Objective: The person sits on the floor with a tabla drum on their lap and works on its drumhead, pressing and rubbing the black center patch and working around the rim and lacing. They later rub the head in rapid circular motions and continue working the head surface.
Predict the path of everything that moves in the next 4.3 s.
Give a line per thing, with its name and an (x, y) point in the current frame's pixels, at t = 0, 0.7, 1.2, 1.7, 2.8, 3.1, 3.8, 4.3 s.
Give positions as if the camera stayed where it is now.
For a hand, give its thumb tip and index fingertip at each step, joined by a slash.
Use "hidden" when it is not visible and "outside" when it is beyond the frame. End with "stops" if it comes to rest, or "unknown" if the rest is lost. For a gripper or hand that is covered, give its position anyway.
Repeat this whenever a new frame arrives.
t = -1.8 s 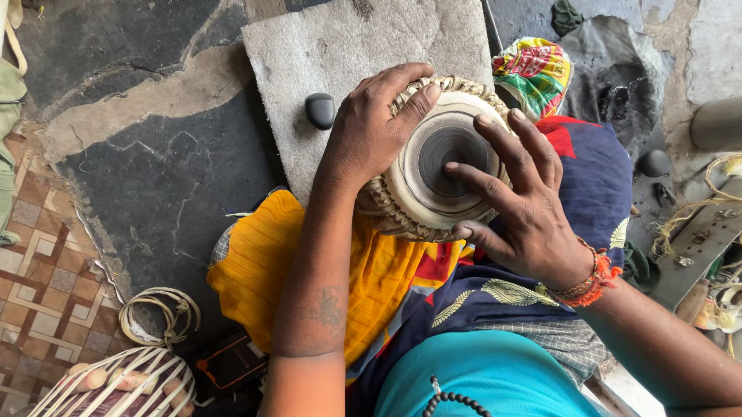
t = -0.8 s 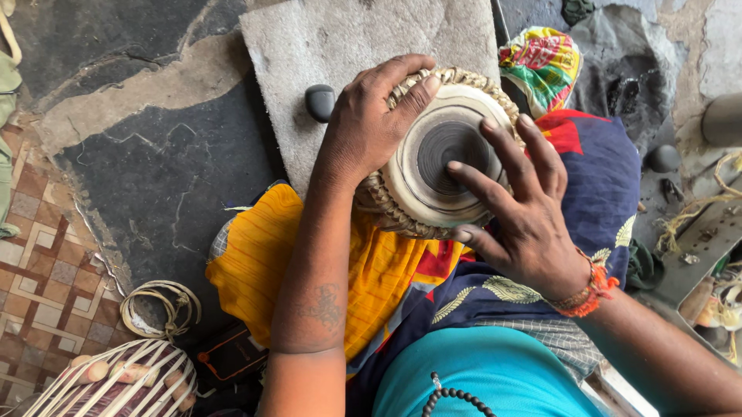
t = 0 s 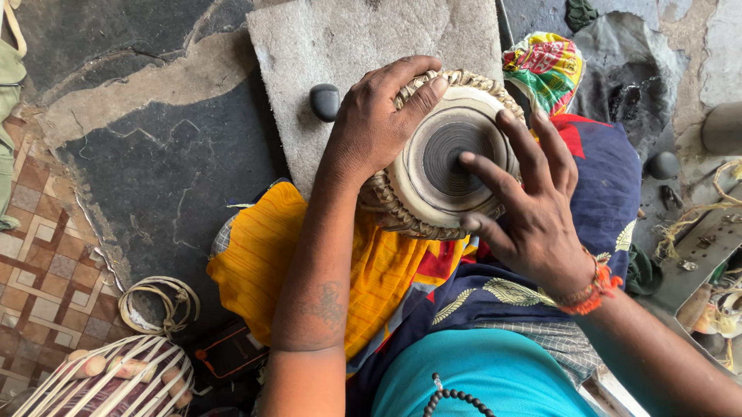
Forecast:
small tabla drum with black center patch: (445, 155) (449, 148) (448, 143) (446, 145) (442, 139) (441, 140) (439, 151) (438, 150)
left hand: (443, 85)/(435, 63) (444, 78)/(437, 57) (446, 74)/(438, 52) (415, 71)/(385, 76) (440, 65)/(427, 52) (436, 65)/(422, 53) (445, 82)/(440, 55) (442, 81)/(437, 55)
right hand: (457, 216)/(463, 155) (452, 220)/(459, 155) (450, 209)/(459, 150) (486, 157)/(505, 90) (453, 204)/(460, 144) (445, 198)/(454, 138) (479, 169)/(483, 113) (448, 212)/(453, 151)

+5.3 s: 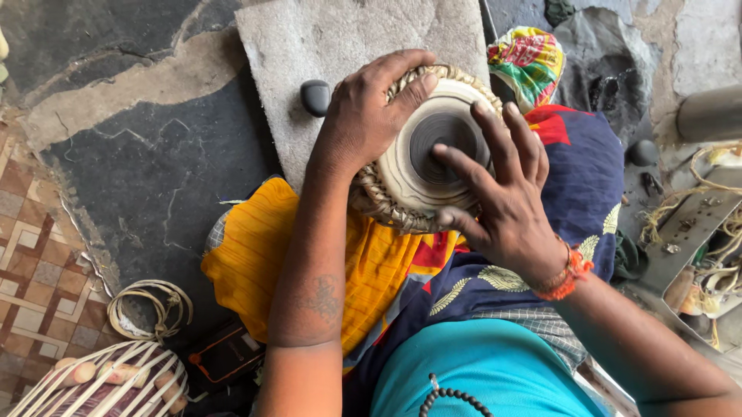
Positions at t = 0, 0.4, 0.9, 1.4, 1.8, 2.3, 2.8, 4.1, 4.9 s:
left hand: (436, 81)/(429, 58) (433, 82)/(427, 59) (431, 83)/(425, 59) (399, 77)/(370, 81) (434, 87)/(424, 69) (434, 87)/(423, 71) (432, 88)/(419, 69) (439, 94)/(430, 66) (433, 92)/(427, 66)
right hand: (439, 215)/(443, 151) (438, 219)/(442, 155) (435, 215)/(439, 155) (461, 170)/(479, 109) (447, 211)/(446, 156) (435, 224)/(440, 163) (436, 220)/(443, 161) (449, 213)/(449, 157) (440, 229)/(444, 166)

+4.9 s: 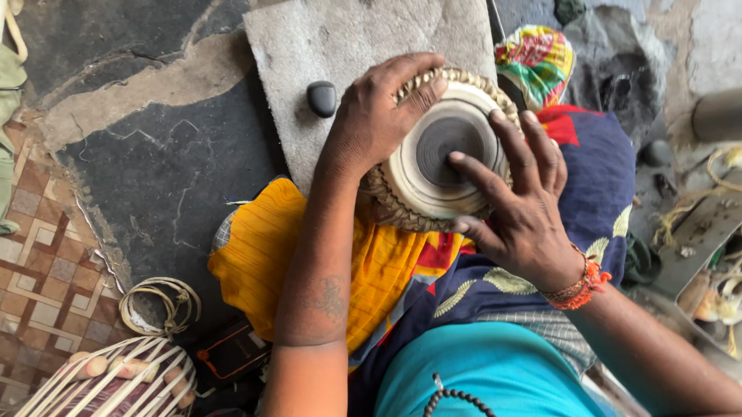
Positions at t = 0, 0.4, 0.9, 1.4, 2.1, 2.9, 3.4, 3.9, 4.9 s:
left hand: (442, 84)/(437, 57) (440, 80)/(437, 57) (445, 75)/(431, 40) (438, 79)/(432, 55) (437, 79)/(429, 53) (410, 71)/(384, 63) (427, 70)/(423, 46) (422, 66)/(422, 47) (414, 64)/(421, 45)
right hand: (448, 221)/(453, 158) (443, 219)/(450, 157) (475, 165)/(475, 112) (454, 204)/(455, 145) (443, 214)/(448, 152) (467, 163)/(478, 102) (448, 206)/(443, 147) (440, 211)/(438, 152) (438, 211)/(441, 149)

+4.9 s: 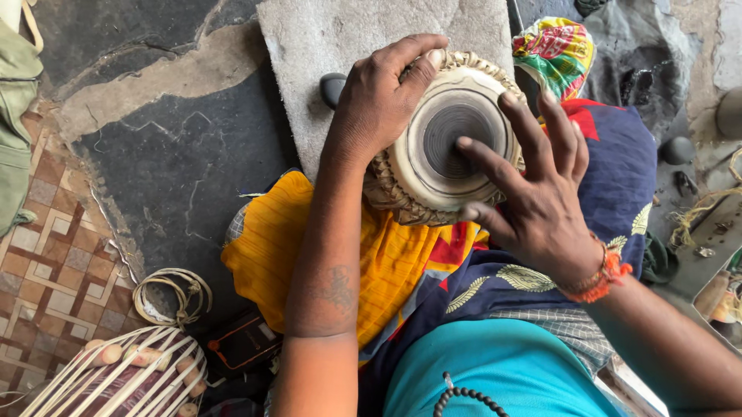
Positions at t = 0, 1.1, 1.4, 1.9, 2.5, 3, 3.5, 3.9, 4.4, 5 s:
left hand: (433, 58)/(440, 38) (432, 59)/(440, 38) (433, 58)/(441, 38) (431, 58)/(439, 37) (429, 52)/(439, 36) (433, 60)/(426, 39) (427, 57)/(426, 46) (423, 55)/(424, 46) (420, 55)/(422, 44) (431, 50)/(426, 36)
right hand: (454, 208)/(458, 145) (451, 207)/(455, 146) (450, 212)/(457, 147) (454, 209)/(457, 149) (447, 206)/(452, 143) (488, 145)/(489, 89) (451, 217)/(450, 151) (444, 213)/(447, 150) (445, 201)/(451, 138) (492, 132)/(488, 77)

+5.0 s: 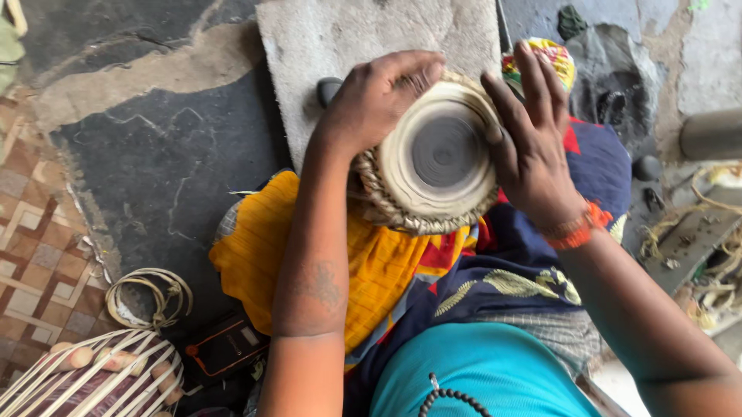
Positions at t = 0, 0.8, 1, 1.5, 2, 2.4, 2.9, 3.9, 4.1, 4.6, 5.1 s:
small tabla drum with black center patch: (431, 152) (433, 151) (434, 151) (431, 152) (448, 119) (451, 116) (429, 168) (394, 169) (377, 171) (396, 160) (416, 140)
dark gray stained cloth: (612, 83) (612, 83) (612, 83) (612, 83) (612, 83) (612, 83) (612, 83) (603, 102) (606, 95) stops
left hand: (431, 60)/(425, 48) (420, 66)/(431, 58) (420, 66)/(430, 58) (421, 64)/(429, 57) (437, 20)/(428, 26) (442, 20)/(426, 32) (392, 86)/(402, 95) (376, 79)/(376, 88) (355, 81)/(358, 94) (349, 76)/(337, 70) (479, 119)/(482, 49)
right hand: (486, 140)/(484, 88) (441, 219)/(443, 157) (444, 224)/(445, 158) (439, 215)/(442, 154) (516, 175)/(552, 110) (473, 192)/(501, 128) (408, 160)/(399, 102) (633, 113)/(691, 83) (637, 147)/(648, 118) unknown

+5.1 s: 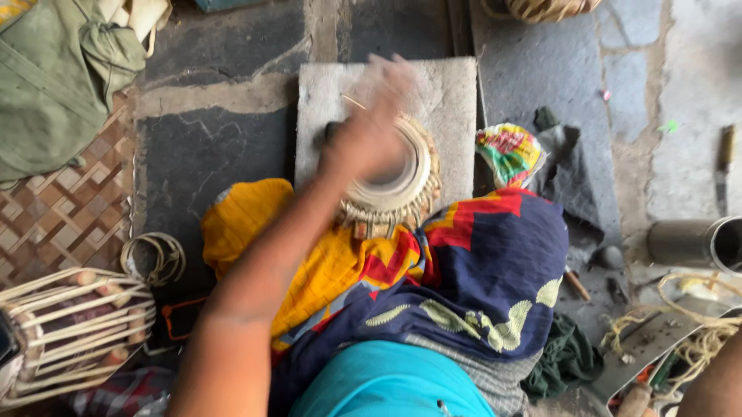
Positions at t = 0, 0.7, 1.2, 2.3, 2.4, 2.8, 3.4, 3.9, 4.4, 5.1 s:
smooth black polishing stone: (333, 132) (333, 132) (333, 132) (333, 132) (333, 132) (333, 132) (333, 132) (333, 132) (327, 116) (319, 94)
left hand: (428, 159)/(433, 107) (429, 177)/(439, 131) (425, 150)/(415, 110) (428, 178)/(427, 125) (440, 205)/(439, 145) (417, 164)/(412, 122) (421, 161)/(430, 110) (440, 189)/(436, 140) (408, 124)/(386, 79) (343, 95)/(333, 90)

